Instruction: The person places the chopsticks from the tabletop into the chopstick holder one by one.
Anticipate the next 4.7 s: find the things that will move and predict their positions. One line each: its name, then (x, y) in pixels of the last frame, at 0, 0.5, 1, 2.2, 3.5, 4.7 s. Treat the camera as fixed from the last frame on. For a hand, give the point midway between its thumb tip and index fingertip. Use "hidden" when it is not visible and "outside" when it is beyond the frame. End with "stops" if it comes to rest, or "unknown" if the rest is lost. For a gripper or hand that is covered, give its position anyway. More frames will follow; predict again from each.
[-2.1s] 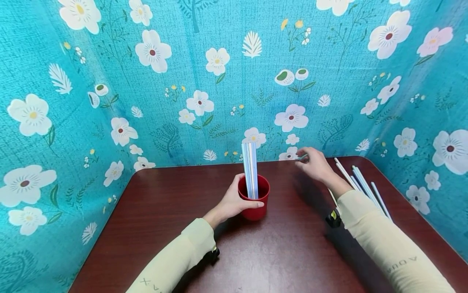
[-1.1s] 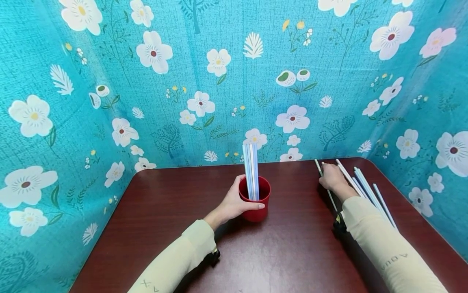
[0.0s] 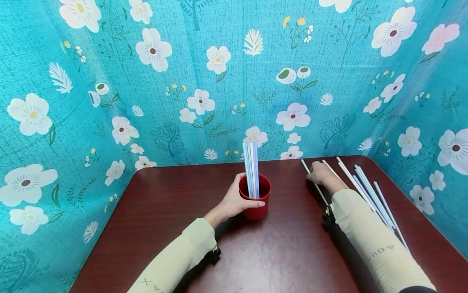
pale green chopstick: (316, 185) (303, 187) (301, 194) (303, 194) (289, 169) (279, 143)
right hand: (315, 176) (302, 179) (301, 183) (303, 184) (292, 156) (286, 132)

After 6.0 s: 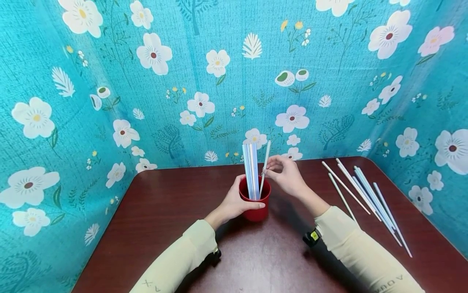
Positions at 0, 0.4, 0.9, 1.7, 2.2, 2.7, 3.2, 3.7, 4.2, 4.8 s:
pale green chopstick: (343, 198) (343, 198) (343, 198) (343, 198) (343, 198) (343, 198) (343, 198) (344, 202) (340, 206) (333, 209)
right hand: (269, 168) (267, 168) (264, 167) (268, 165) (294, 159) (314, 164) (328, 171) (336, 182) (337, 187) (332, 189)

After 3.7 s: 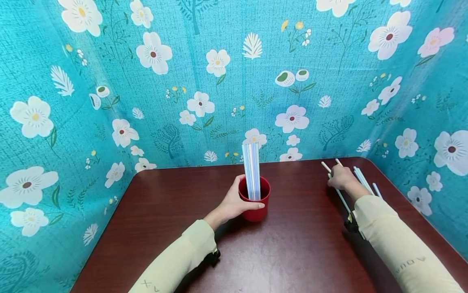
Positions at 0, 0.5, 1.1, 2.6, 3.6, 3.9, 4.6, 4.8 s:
pale green chopstick: (344, 203) (341, 207) (332, 208) (308, 186) (291, 154) (288, 143) (271, 163) (269, 165)
right hand: (336, 182) (336, 188) (331, 190) (309, 166) (303, 132) (298, 127) (278, 148) (276, 152)

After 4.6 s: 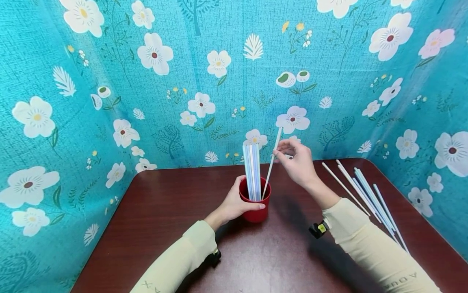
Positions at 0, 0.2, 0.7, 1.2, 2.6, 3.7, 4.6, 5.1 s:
pale green chopstick: (272, 164) (270, 166) (268, 169) (265, 172) stops
cream white chopstick: (346, 189) (346, 189) (346, 189) (346, 189) (346, 189) (346, 189) (346, 189) (329, 175)
right hand: (279, 149) (277, 152) (272, 160) (269, 164) (268, 166) (297, 154) (332, 167) (339, 178)

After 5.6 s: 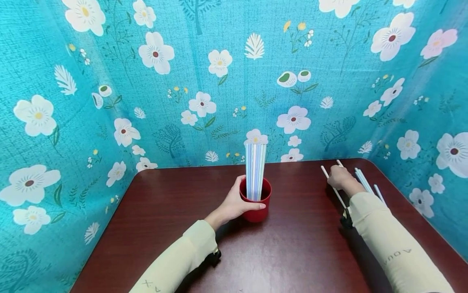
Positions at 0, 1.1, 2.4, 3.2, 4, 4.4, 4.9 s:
cream white chopstick: (337, 193) (330, 203) (307, 176) (295, 162) (283, 143) (277, 151) (270, 165)
right hand: (336, 181) (329, 188) (309, 160) (301, 146) (290, 131) (284, 139) (276, 155)

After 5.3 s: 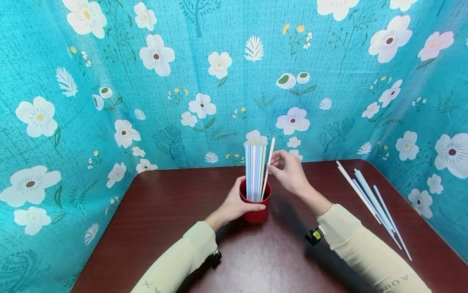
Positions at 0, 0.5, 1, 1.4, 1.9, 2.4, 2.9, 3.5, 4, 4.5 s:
right hand: (273, 162) (269, 168) (269, 169) (269, 169) (276, 165) (307, 154) (335, 158) (354, 172) (353, 180) (353, 181)

